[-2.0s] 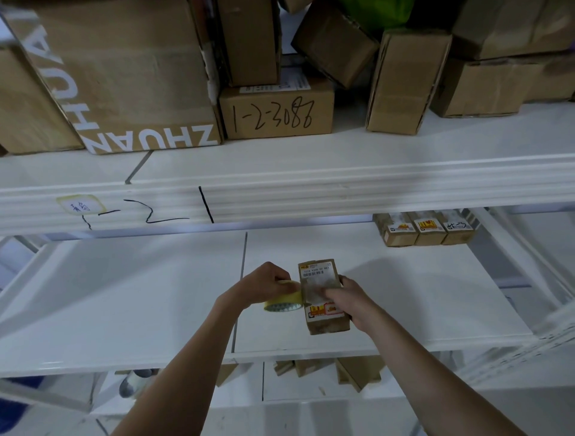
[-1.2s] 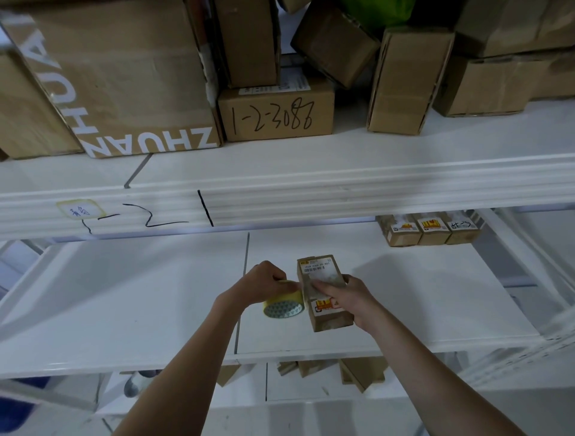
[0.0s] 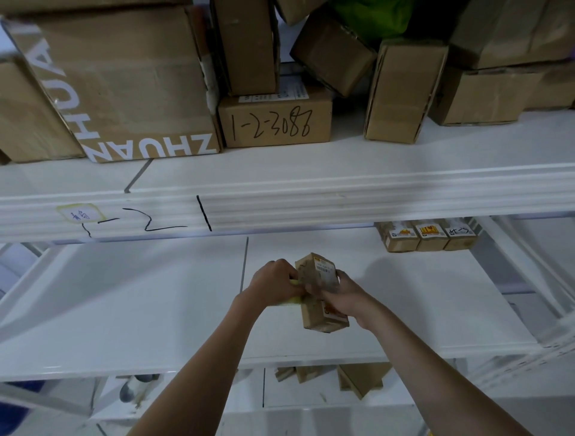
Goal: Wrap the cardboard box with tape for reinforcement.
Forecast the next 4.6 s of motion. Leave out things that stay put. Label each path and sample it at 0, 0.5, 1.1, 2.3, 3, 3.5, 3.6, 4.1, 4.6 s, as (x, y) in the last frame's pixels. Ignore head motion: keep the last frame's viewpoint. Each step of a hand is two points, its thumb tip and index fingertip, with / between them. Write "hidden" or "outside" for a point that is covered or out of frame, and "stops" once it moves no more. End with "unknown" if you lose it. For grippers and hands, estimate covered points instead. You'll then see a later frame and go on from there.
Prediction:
small cardboard box with shipping label: (322, 293) (326, 298) (323, 289) (326, 295) (322, 283) (325, 282) (328, 283) (325, 283) (312, 293)
yellowish roll of clear packing tape: (289, 292) (287, 298) (279, 298) (294, 299) (279, 298) (285, 297) (288, 297) (275, 301) (270, 301)
left hand: (306, 287)/(289, 294) (294, 284)/(277, 295) (293, 286)/(277, 295) (299, 285)/(272, 293) (298, 284)/(271, 289) (301, 279)/(274, 291) (295, 280)/(282, 295) (294, 286)/(278, 294) (293, 290)/(278, 294)
right hand: (305, 280)/(319, 277) (317, 291)/(328, 281) (319, 286)/(323, 275) (317, 290)/(321, 288) (322, 279)/(319, 277) (331, 272)/(321, 276) (333, 272)/(325, 278) (331, 274)/(324, 278) (321, 283)/(311, 287)

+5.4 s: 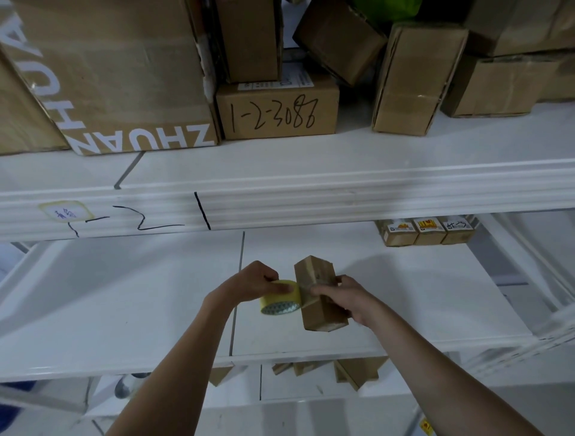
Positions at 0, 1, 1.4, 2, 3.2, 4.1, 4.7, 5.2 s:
small cardboard box with shipping label: (320, 294) (308, 289) (321, 293) (320, 293) (321, 289) (319, 288) (324, 279) (324, 280)
left hand: (289, 287)/(271, 296) (296, 284)/(274, 288) (299, 276)/(276, 287) (292, 291)/(273, 301) (294, 285)/(274, 297) (292, 290)/(270, 298) (299, 280)/(271, 291) (300, 277)/(285, 288)
right hand: (307, 288)/(322, 284) (306, 275)/(303, 284) (314, 289)/(312, 287) (317, 290)/(316, 286) (311, 293)/(314, 284) (311, 276)/(314, 279) (319, 277)/(316, 274) (320, 259)/(317, 275)

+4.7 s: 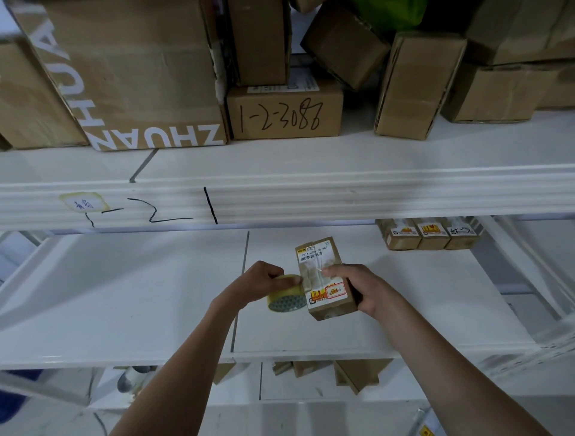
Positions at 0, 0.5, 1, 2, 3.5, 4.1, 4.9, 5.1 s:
left hand: (301, 279)/(273, 288) (302, 276)/(287, 286) (292, 277)/(280, 288) (302, 274)/(278, 279) (305, 281)/(288, 285) (308, 275)/(283, 281) (301, 287)/(271, 290) (308, 287)/(272, 286)
right hand: (321, 277)/(318, 274) (322, 259)/(319, 275) (316, 272)/(323, 276) (319, 254)/(320, 271) (319, 266)/(312, 271) (316, 276)/(323, 278) (321, 273)/(321, 277) (330, 267)/(322, 270)

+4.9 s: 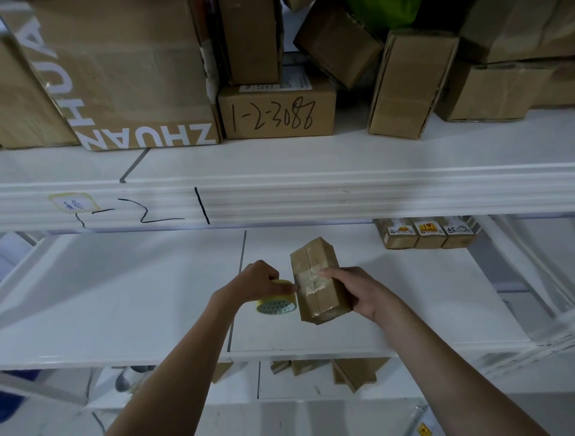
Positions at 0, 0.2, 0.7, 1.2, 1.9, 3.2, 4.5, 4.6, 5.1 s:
small cardboard box with shipping label: (320, 280) (322, 279) (331, 299) (333, 305) (327, 306) (321, 308) stops
yellowish roll of clear packing tape: (277, 298) (282, 297) (285, 308) (285, 310) (289, 310) (288, 310) stops
left hand: (297, 287)/(267, 290) (304, 286)/(268, 285) (305, 290)/(288, 301) (306, 300)/(292, 301) (302, 304)/(291, 305) (302, 299)/(291, 301) (297, 303)/(287, 305) stops
right hand: (317, 273)/(317, 276) (326, 266)/(318, 270) (321, 289)/(325, 291) (325, 298)/(329, 301) (320, 299)/(333, 301) (388, 326)/(391, 324) (317, 293)/(313, 294) (318, 293)/(317, 293) (326, 289)/(323, 287)

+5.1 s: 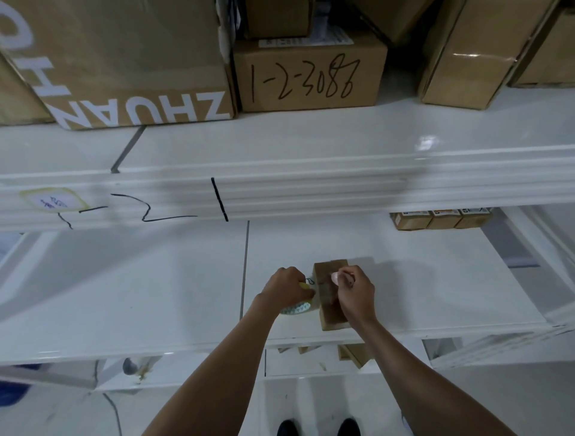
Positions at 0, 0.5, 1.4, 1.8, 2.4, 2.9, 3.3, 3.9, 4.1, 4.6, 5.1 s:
yellowish roll of clear packing tape: (296, 299) (297, 300) (295, 301) (295, 301) (294, 301) (295, 300) (293, 301) (286, 307) (295, 300) (314, 278) (344, 287)
small pink box cutter: (341, 279) (330, 282) (323, 288) (322, 289) (322, 290) (324, 292) (337, 288) (338, 284) (348, 279) (390, 291) (388, 301)
left hand: (311, 290)/(301, 293) (311, 289)/(301, 292) (305, 282)/(299, 292) (305, 281)/(299, 291) (304, 281)/(299, 290) (305, 282)/(301, 288) (308, 284)/(313, 285) (293, 280)/(296, 283) (297, 271)/(302, 275) (310, 252)/(316, 253) (333, 264)/(345, 262)
right hand: (339, 275)/(336, 274) (328, 275)/(327, 273) (320, 284)/(319, 279) (319, 284)/(316, 281) (320, 286)/(315, 288) (325, 289)/(320, 297) (340, 285)/(337, 286) (341, 282)/(336, 280) (346, 276)/(343, 275) (382, 285)/(386, 295) (358, 250)/(356, 264)

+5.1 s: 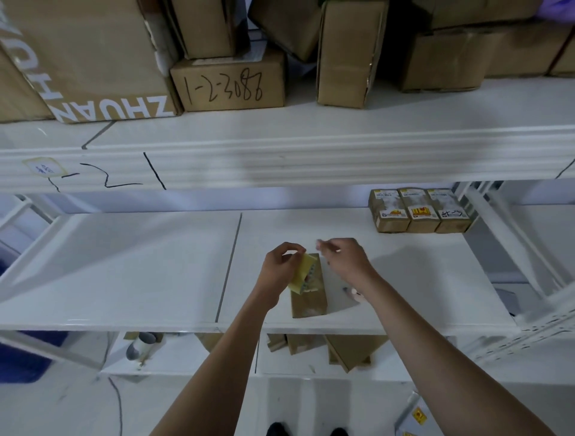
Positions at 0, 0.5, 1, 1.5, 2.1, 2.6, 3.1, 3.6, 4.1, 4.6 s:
yellowish roll of clear packing tape: (304, 273) (293, 282) (268, 316) (258, 348) (254, 356) (253, 358) (253, 354) stops
left hand: (296, 253)/(305, 251) (296, 269)/(299, 258) (277, 304)/(273, 292) (270, 325)/(263, 328) (260, 335)/(244, 323) (259, 339)/(249, 322) (259, 337)/(251, 320) (259, 338)/(251, 320) (258, 338)/(251, 319) (250, 331)/(248, 315)
right hand: (318, 240)/(318, 254) (304, 258)/(299, 263) (278, 290)/(279, 296) (268, 304)/(267, 309) (262, 313)/(261, 302) (262, 311)/(267, 305) (264, 310)/(269, 304) (257, 315)/(269, 308) (270, 311)/(275, 304) (261, 305)/(265, 303)

